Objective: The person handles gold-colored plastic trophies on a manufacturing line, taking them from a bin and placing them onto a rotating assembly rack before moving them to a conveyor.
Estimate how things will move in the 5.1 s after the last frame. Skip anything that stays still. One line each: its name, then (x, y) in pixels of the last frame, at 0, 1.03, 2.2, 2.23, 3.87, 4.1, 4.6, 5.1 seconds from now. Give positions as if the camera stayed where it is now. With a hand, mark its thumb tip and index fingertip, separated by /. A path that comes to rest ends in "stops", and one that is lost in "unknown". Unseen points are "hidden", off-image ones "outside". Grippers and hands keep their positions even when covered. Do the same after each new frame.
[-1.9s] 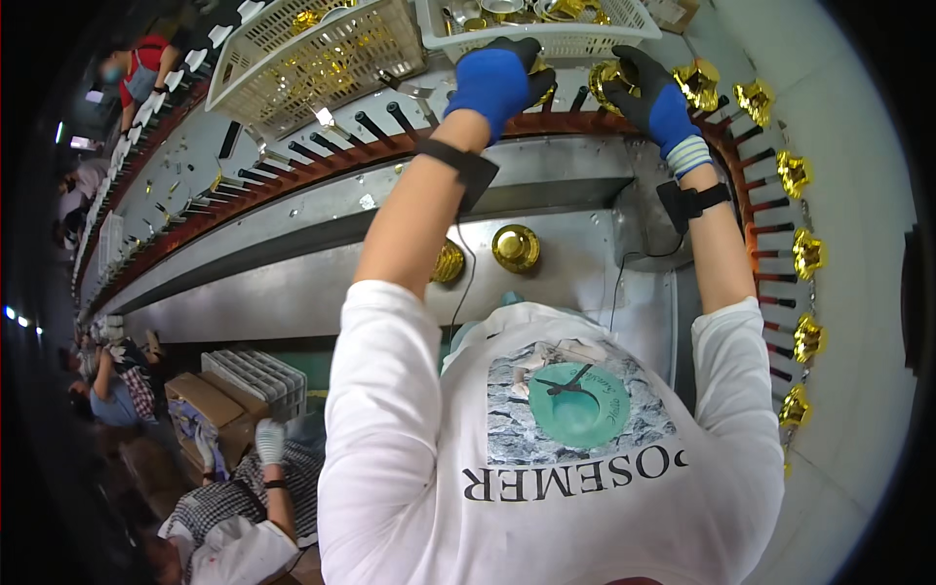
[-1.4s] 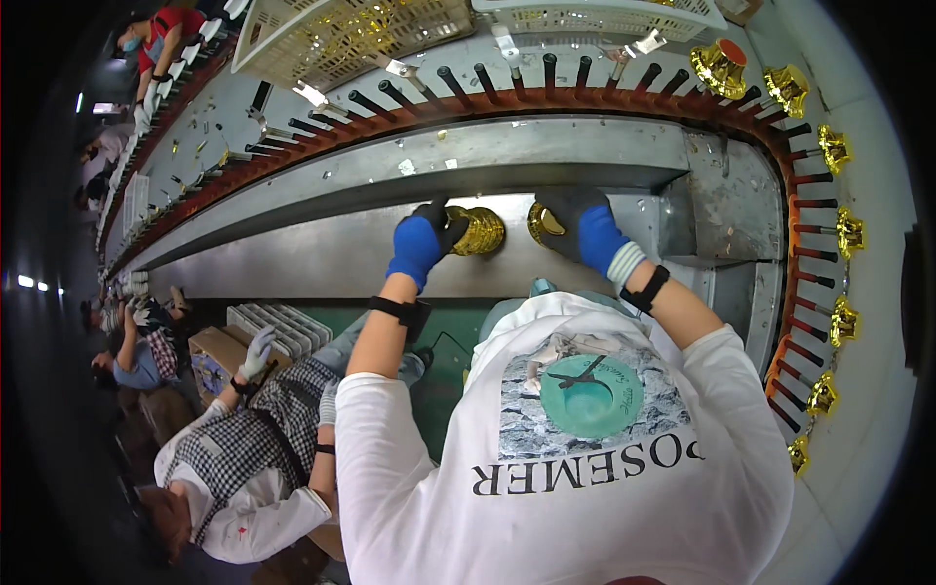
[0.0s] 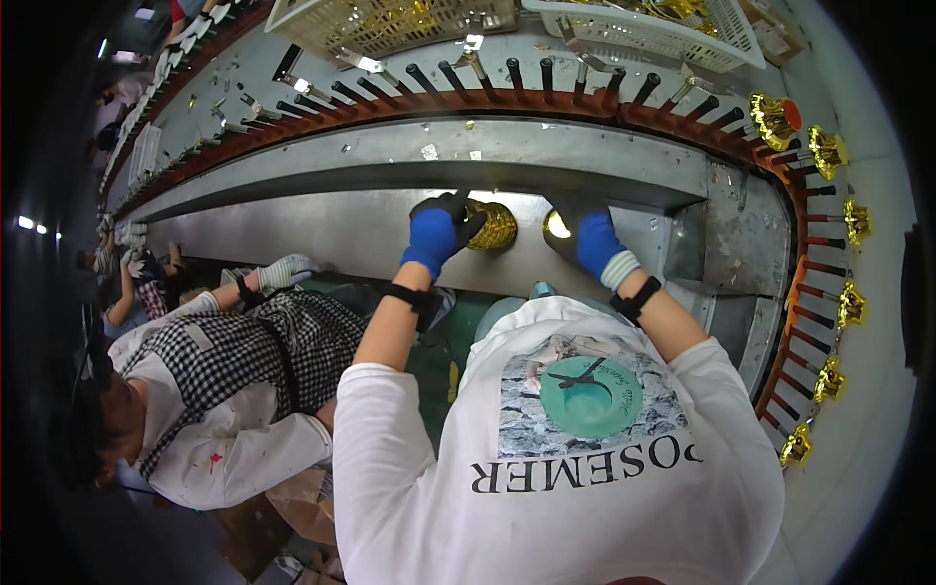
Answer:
stack of gold trophy cups: (490, 225) (397, 226) (291, 218) (291, 218) hidden hidden hidden hidden
stack of gold trophy cups: (559, 225) (434, 216) (362, 218) (362, 218) hidden hidden hidden hidden
gold plastic trophy cup: (772, 120) (772, 120) (479, 47) (467, 50) (502, 225) hidden hidden hidden
gold plastic trophy cup: (826, 152) (826, 152) (571, 51) (556, 53) (579, 233) hidden hidden hidden
gold plastic trophy cup: (857, 222) (857, 222) (857, 222) (857, 222) (511, 164) (514, 233) (534, 235) (534, 235)
gold plastic trophy cup: (851, 303) (851, 303) (851, 303) (851, 303) (601, 151) (591, 240) (607, 235) (607, 235)
gold plastic trophy cup: hidden (800, 116) (800, 116) (800, 116) (800, 116) (800, 116) (800, 116) (548, 149)
gold plastic trophy cup: hidden (837, 195) (837, 195) (837, 195) (837, 195) (837, 195) (837, 195) (651, 153)
left hand: (483, 216)/(468, 182) (363, 222)/(402, 218) (477, 47)/(455, 5) (477, 44)/(455, 5) (513, 156)/(492, 119) (517, 232)/(499, 218) (587, 149)/(564, 100) (544, 168)/(528, 128)
right hand: (551, 229)/(549, 186) (433, 220)/(442, 197) (545, 40)/(554, 6) (533, 44)/(542, 11) (608, 156)/(609, 129) (585, 245)/(589, 227) (659, 129)/(683, 94) (646, 164)/(651, 128)

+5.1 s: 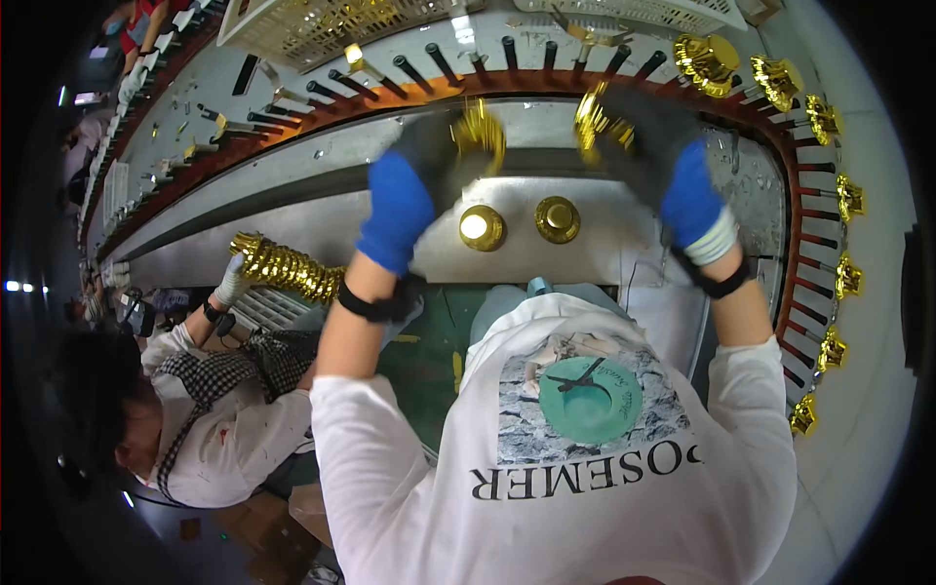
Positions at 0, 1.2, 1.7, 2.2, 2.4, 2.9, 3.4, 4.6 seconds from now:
gold plastic trophy cup: (477, 136) (599, 228) hidden hidden hidden hidden hidden hidden
gold plastic trophy cup: (600, 124) (664, 223) hidden hidden hidden hidden hidden hidden
gold plastic trophy cup: (706, 64) (648, 146) (488, 230) (442, 241) (442, 241) hidden hidden hidden
gold plastic trophy cup: (775, 82) (765, 91) (562, 213) (525, 231) (525, 231) hidden hidden hidden
gold plastic trophy cup: (822, 120) (822, 120) (822, 120) (822, 120) (557, 27) (458, 224) (457, 249) hidden
gold plastic trophy cup: (850, 197) (850, 197) (850, 197) (850, 197) (647, 33) (545, 223) (534, 234) hidden
gold plastic trophy cup: (832, 350) (832, 350) (832, 350) (832, 350) (832, 350) (832, 350) (722, 64) (558, 218)
left hand: (489, 152)/(467, 111) (636, 152)/(631, 115) (494, 229)/(476, 202) (504, 127)/(478, 69) (576, 23)/outside (464, 208)/(449, 195) (555, 134)/(541, 74) (537, 184)/(519, 129)
right hand: (602, 136)/(604, 95) (731, 78)/(748, 52) (566, 208)/(565, 168) (646, 63)/(672, 28) (643, 25)/outside (549, 215)/(548, 174) (695, 67)/(721, 43) (651, 146)/(669, 105)

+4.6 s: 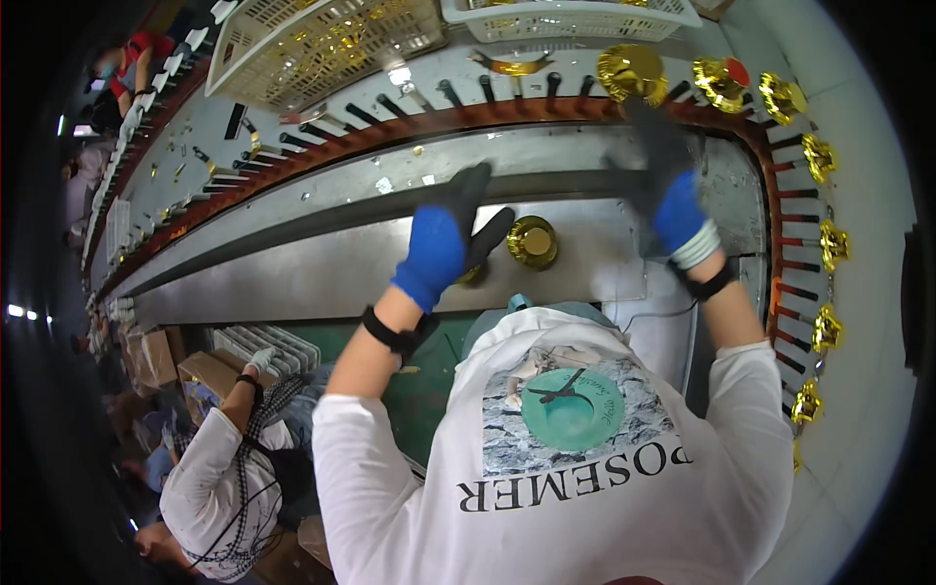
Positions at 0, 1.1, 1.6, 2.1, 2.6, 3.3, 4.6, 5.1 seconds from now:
gold plastic trophy cup: (632, 75) (445, 256) (463, 270) hidden hidden hidden hidden hidden
gold plastic trophy cup: (721, 82) (515, 241) (523, 245) (523, 245) hidden hidden hidden hidden
gold plastic trophy cup: (781, 97) (781, 97) (650, 60) (427, 222) (397, 260) (351, 261) hidden hidden
gold plastic trophy cup: (819, 158) (819, 158) (712, 78) (548, 213) (509, 244) (415, 259) hidden hidden
stack of gold trophy cups: hidden (446, 267) (446, 267) (446, 267) (425, 263) (375, 265) (304, 257) (304, 257)
stack of gold trophy cups: hidden (519, 248) (519, 248) (519, 248) (501, 248) (395, 258) (322, 276) (322, 276)
gold plastic trophy cup: hidden (743, 83) (743, 83) (743, 83) (743, 83) (743, 83) (297, 119) (447, 250)
gold plastic trophy cup: hidden (793, 100) (793, 100) (793, 100) (793, 100) (793, 100) (405, 70) (511, 255)
left hand: (510, 211)/(488, 161) (440, 250)/(415, 222) (665, 72)/(644, 30) (444, 217)/(424, 183) (413, 261)/(381, 232) (364, 268)/(352, 246) (356, 84)/(327, 45) (453, 253)/(439, 232)
right hand: (614, 161)/(627, 119) (517, 248)/(511, 204) (703, 58)/(716, 38) (549, 212)/(550, 163) (507, 263)/(519, 202) (398, 283)/(411, 228) (441, 45)/(456, 10) (510, 249)/(510, 221)

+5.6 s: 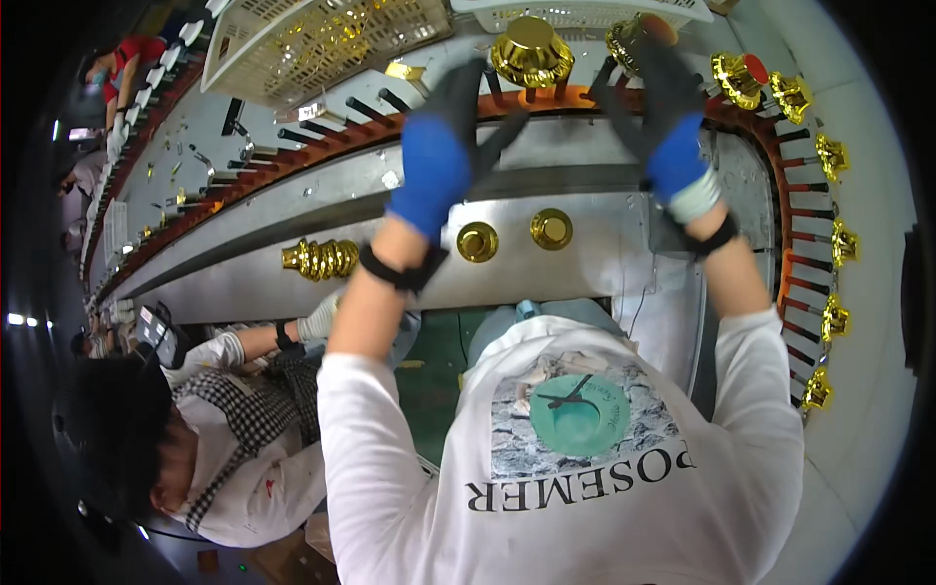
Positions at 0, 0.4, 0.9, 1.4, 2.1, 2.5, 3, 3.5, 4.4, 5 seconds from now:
gold plastic trophy cup: (531, 53) (490, 87) (493, 245) (495, 245) hidden hidden hidden hidden hidden hidden
gold plastic trophy cup: (641, 42) (607, 57) (554, 228) (566, 226) hidden hidden hidden hidden hidden hidden
gold plastic trophy cup: (740, 79) (740, 79) (740, 79) (607, 57) (495, 246) (500, 246) hidden hidden hidden hidden
gold plastic trophy cup: (791, 97) (791, 97) (791, 97) (672, 63) (559, 225) (564, 222) (564, 222) hidden hidden hidden
gold plastic trophy cup: (831, 158) (831, 158) (831, 158) (831, 158) (831, 158) (639, 54) (491, 213) (488, 261) hidden hidden
gold plastic trophy cup: (844, 244) (844, 244) (844, 244) (844, 244) (844, 244) (709, 59) (586, 202) (547, 230) hidden hidden
gold plastic trophy cup: hidden (807, 104) (807, 104) (807, 104) (807, 104) (807, 104) (807, 104) (807, 104) (481, 235) (499, 241)
gold plastic trophy cup: hidden (842, 156) (842, 156) (842, 156) (842, 156) (842, 156) (842, 156) (842, 156) (586, 224) (589, 228)
left hand: (513, 122)/(479, 72) (487, 99)/(458, 64) (499, 241)/(473, 221) (595, 56)/(573, 11) (502, 251)/(473, 219) (641, 53)/(614, 2) (497, 203)/(483, 182) (513, 220)/(485, 177) (485, 230)/(466, 205) (658, 149)/(654, 84)
right hand: (595, 89)/(605, 54) (583, 72)/(582, 40) (551, 219)/(550, 189) (642, 46)/(651, 21) (551, 226)/(554, 193) (687, 39)/(699, 20) (582, 201)/(576, 169) (611, 167)/(621, 126) (577, 224)/(575, 188) (742, 59)/(765, 42)

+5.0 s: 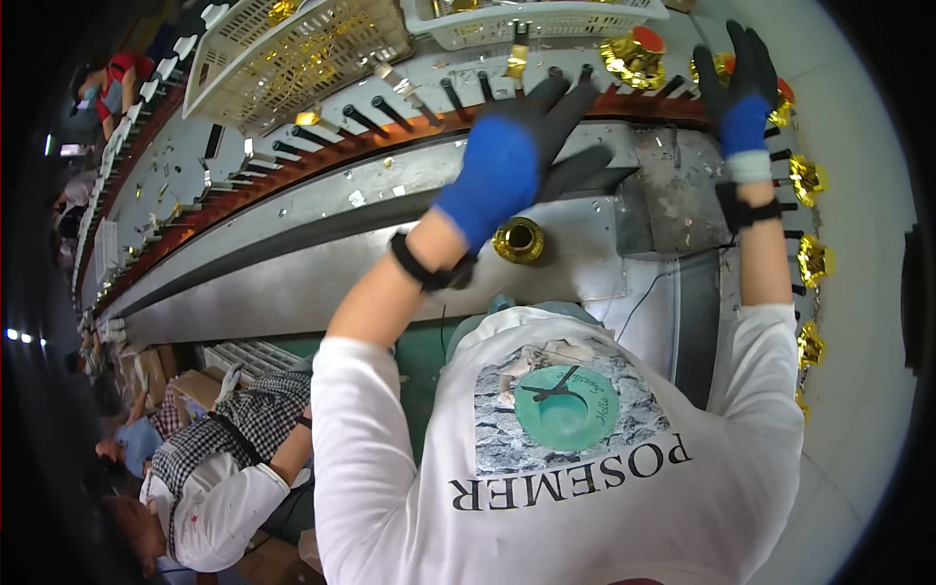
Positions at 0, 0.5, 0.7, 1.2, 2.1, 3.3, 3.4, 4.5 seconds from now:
gold plastic trophy cup: (633, 58) (599, 62) (495, 189) (466, 256) (494, 257) hidden hidden hidden
gold plastic trophy cup: (717, 70) (655, 81) (571, 199) (539, 237) (539, 237) hidden hidden hidden
gold plastic trophy cup: (778, 102) (778, 102) (778, 102) (778, 102) (539, 184) (483, 284) (483, 284) hidden
gold plastic trophy cup: (807, 178) (807, 178) (807, 178) (807, 178) (624, 182) (557, 258) (557, 258) hidden
gold plastic trophy cup: (815, 259) (815, 259) (815, 259) (815, 259) (815, 259) (629, 110) (554, 181) (418, 253)
gold plastic trophy cup: (809, 345) (809, 345) (809, 345) (809, 345) (809, 345) (714, 104) (647, 176) (518, 247)
stack of gold trophy cups: hidden hidden hidden hidden (549, 249) (549, 249) (549, 249) (516, 247)
left hand: (603, 150)/(594, 84) (601, 85)/(587, 46) (496, 194)/(476, 162) (470, 246)/(447, 209) (528, 191)/(511, 153) (628, 122)/(615, 78) (548, 186)/(534, 136) (423, 350)/(419, 334)
right hand: (699, 51)/(723, 31) (647, 81)/(655, 49) (571, 199)/(571, 157) (567, 224)/(565, 181) (608, 191)/(611, 139) (693, 111)/(712, 75) (632, 188)/(642, 134) (536, 273)/(549, 231)

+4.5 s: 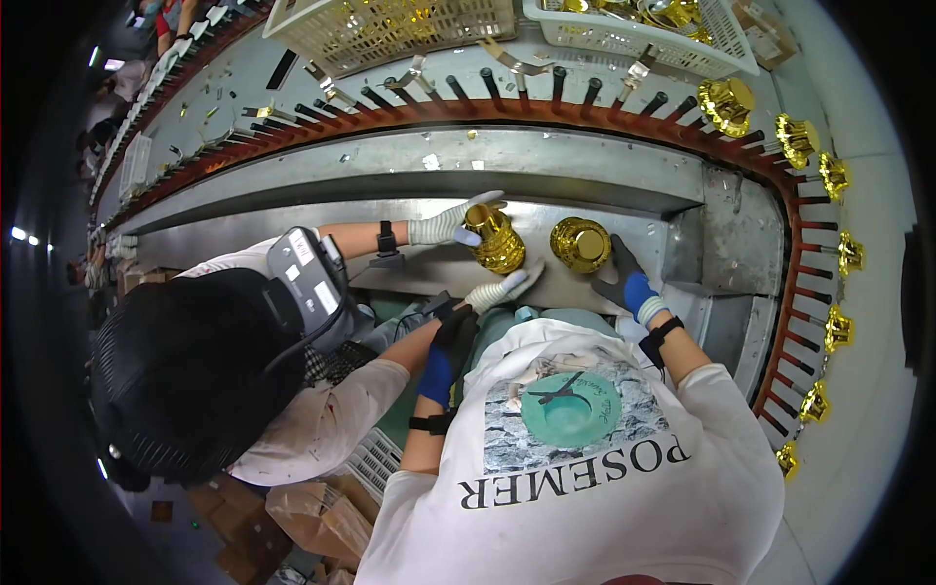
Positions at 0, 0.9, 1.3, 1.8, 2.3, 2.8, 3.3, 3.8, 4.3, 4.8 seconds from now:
stack of gold trophy cups: (579, 244) (446, 218) (398, 219) hidden hidden hidden hidden hidden hidden hidden
gold plastic trophy cup: (725, 105) (725, 105) (725, 105) (495, 56) (495, 232) (541, 228) (541, 228) hidden hidden hidden
gold plastic trophy cup: (796, 139) (796, 139) (796, 139) (600, 68) (562, 239) (608, 235) (608, 235) hidden hidden hidden
gold plastic trophy cup: (834, 175) (834, 175) (834, 175) (834, 175) (834, 175) (834, 175) (541, 87) (535, 240) (543, 243) hidden
gold plastic trophy cup: (850, 253) (850, 253) (850, 253) (850, 253) (850, 253) (850, 253) (626, 73) (595, 242) (610, 245) hidden
gold plastic trophy cup: hidden (817, 139) (817, 139) (817, 139) (817, 139) (817, 139) (817, 139) (817, 139) (649, 76) (554, 236)
gold plastic trophy cup: hidden (845, 250) (845, 250) (845, 250) (845, 250) (845, 250) (845, 250) (845, 250) (698, 90) (615, 239)
left hand: (472, 323)/(469, 306) (445, 403)/(437, 406) (410, 345)/(406, 331) (491, 39)/outside (501, 227)/(494, 203) (561, 172)/(546, 126) (548, 94)/(526, 57) (540, 248)/(519, 209) (631, 65)/(606, 40) (546, 236)/(532, 208)
right hand: (594, 273)/(611, 237) (443, 232)/(440, 213) (434, 236)/(441, 208) (572, 42)/(582, 12) (558, 236)/(555, 208) (626, 176)/(631, 141) (625, 88)/(630, 66) (590, 241)/(595, 206) (678, 77)/(695, 50) (607, 244)/(609, 217)

